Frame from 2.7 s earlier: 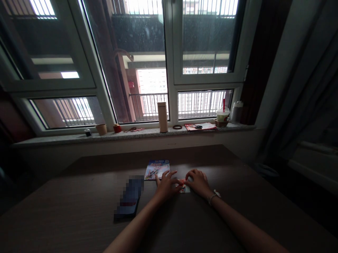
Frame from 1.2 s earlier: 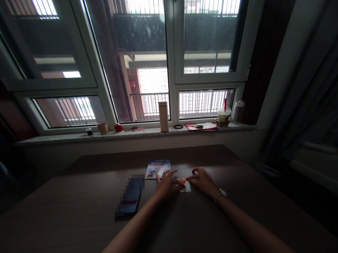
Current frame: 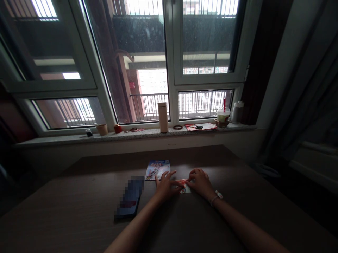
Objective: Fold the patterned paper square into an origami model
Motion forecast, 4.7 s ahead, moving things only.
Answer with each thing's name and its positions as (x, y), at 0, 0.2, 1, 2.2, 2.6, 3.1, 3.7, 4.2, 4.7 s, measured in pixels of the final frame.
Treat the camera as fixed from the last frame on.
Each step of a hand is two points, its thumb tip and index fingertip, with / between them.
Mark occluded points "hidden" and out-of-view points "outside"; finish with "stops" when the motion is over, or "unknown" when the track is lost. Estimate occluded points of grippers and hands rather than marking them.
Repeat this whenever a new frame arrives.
right hand: (187, 181)/(188, 182) (187, 183)/(188, 182) (185, 187)/(188, 183) (186, 186)/(187, 182) (187, 184)/(189, 180) (189, 178)/(188, 178) (187, 179)/(187, 180) (186, 185)/(187, 180) (185, 192)/(186, 180)

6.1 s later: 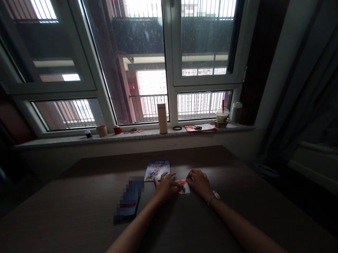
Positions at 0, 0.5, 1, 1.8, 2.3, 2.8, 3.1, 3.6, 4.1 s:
red and white patterned origami paper: (184, 186) (184, 187) (184, 188) (183, 184) (182, 182) (185, 177) (186, 179) (185, 186) (185, 186)
left hand: (181, 190)/(182, 187) (181, 189)/(182, 186) (179, 188)/(179, 185) (180, 189)/(180, 184) (180, 187)/(180, 185) (177, 183)/(177, 175) (177, 185)/(178, 174) (180, 188)/(181, 187) (181, 190)/(181, 184)
right hand: (188, 179)/(187, 180) (188, 178)/(187, 178) (184, 196)/(182, 188) (186, 189)/(185, 185) (186, 188)/(184, 184) (190, 175)/(188, 176) (190, 175)/(189, 175) (188, 184)/(186, 182) (188, 187)/(186, 183)

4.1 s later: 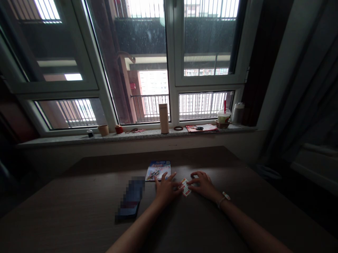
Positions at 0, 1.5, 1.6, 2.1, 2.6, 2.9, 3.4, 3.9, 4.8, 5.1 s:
left hand: (182, 190)/(182, 185) (185, 196)/(182, 184) (185, 196)/(182, 184) (184, 197)/(183, 185) (184, 192)/(182, 185) (185, 194)/(183, 185) stops
right hand: (189, 187)/(188, 184) (190, 184)/(188, 183) (189, 183)/(188, 183) stops

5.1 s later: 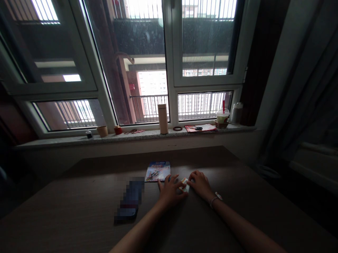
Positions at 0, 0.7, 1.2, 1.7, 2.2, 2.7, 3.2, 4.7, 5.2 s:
right hand: (188, 181)/(189, 181) (193, 178)/(191, 178) (193, 183)/(190, 183) (194, 180)/(191, 180) (190, 182)/(191, 182) (190, 184)/(191, 184) (190, 188)/(191, 184) (189, 187)/(191, 183) (189, 194)/(191, 184)

